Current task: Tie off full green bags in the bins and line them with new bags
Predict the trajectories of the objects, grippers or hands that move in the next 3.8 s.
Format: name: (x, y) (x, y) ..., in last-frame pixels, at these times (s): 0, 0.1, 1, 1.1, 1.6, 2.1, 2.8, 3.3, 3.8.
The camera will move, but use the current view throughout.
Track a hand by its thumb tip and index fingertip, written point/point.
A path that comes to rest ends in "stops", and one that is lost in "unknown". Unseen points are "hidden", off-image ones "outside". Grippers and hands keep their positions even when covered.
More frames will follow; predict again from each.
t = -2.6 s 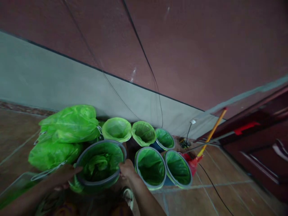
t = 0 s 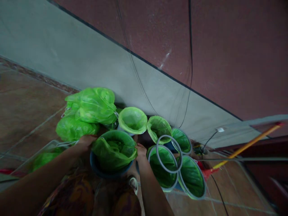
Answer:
green drawstring trash bag: (114, 152) (114, 152) (113, 149) (113, 150) (117, 155) (115, 158) (118, 159) (123, 157) (120, 157)
right hand: (135, 145)/(137, 145) (137, 144)/(139, 143) (136, 136)/(135, 134) (141, 138)/(139, 136) (140, 152)/(140, 153) (138, 152)/(136, 152) (136, 150)/(132, 149) (136, 144)/(134, 146) (133, 137)/(134, 142)

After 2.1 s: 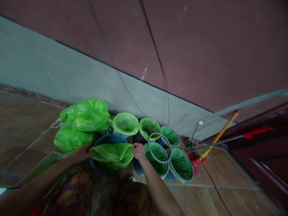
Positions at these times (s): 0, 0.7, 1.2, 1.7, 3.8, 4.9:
green drawstring trash bag: (112, 155) (115, 154) (119, 152) (117, 152) (112, 154) (112, 155)
left hand: (92, 154)/(91, 152) (106, 136)/(108, 140) (117, 136)/(117, 140) (121, 137)/(120, 143) (109, 149)/(113, 150) (107, 143)/(112, 146)
right hand: (132, 148)/(130, 148) (130, 145)/(126, 145) (129, 140)/(128, 143) (126, 135)/(127, 139) unknown

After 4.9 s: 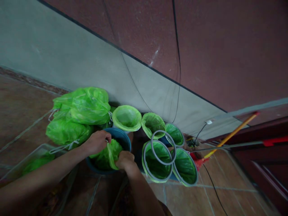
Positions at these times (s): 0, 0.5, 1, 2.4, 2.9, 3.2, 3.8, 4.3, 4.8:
green drawstring trash bag: (109, 155) (112, 152) (113, 152) (115, 150) (114, 150) (110, 152) (109, 156) (110, 154) (107, 147)
left hand: (104, 142)/(110, 144) (100, 144)/(105, 146) (99, 145)/(105, 147) unknown
right hand: (114, 162)/(117, 160) (141, 143)/(139, 146) (139, 145)/(137, 146) (147, 131)/(148, 134) (143, 131)/(143, 134) (123, 139)/(123, 140) (102, 150)/(105, 153) (102, 146)/(105, 150) (127, 135)/(124, 139)

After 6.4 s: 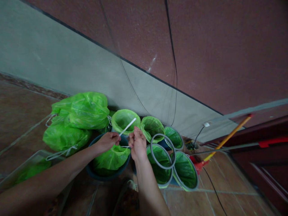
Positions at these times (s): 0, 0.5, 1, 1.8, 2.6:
left hand: (121, 137)/(119, 143) (128, 158)/(123, 161) (123, 142)/(120, 146) (121, 145)/(128, 147) (123, 140)/(124, 142)
right hand: (135, 128)/(135, 129) (134, 126)/(132, 126) (124, 148)/(121, 153) (121, 145)/(121, 147) (130, 140)/(127, 140)

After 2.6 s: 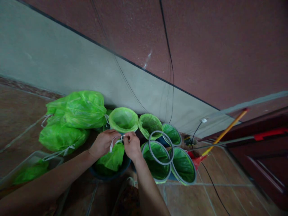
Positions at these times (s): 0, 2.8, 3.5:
left hand: (119, 138)/(120, 140) (116, 140)/(118, 138) (117, 145)/(116, 148)
right hand: (126, 137)/(123, 137) (116, 144)/(115, 146) (115, 144)/(117, 144)

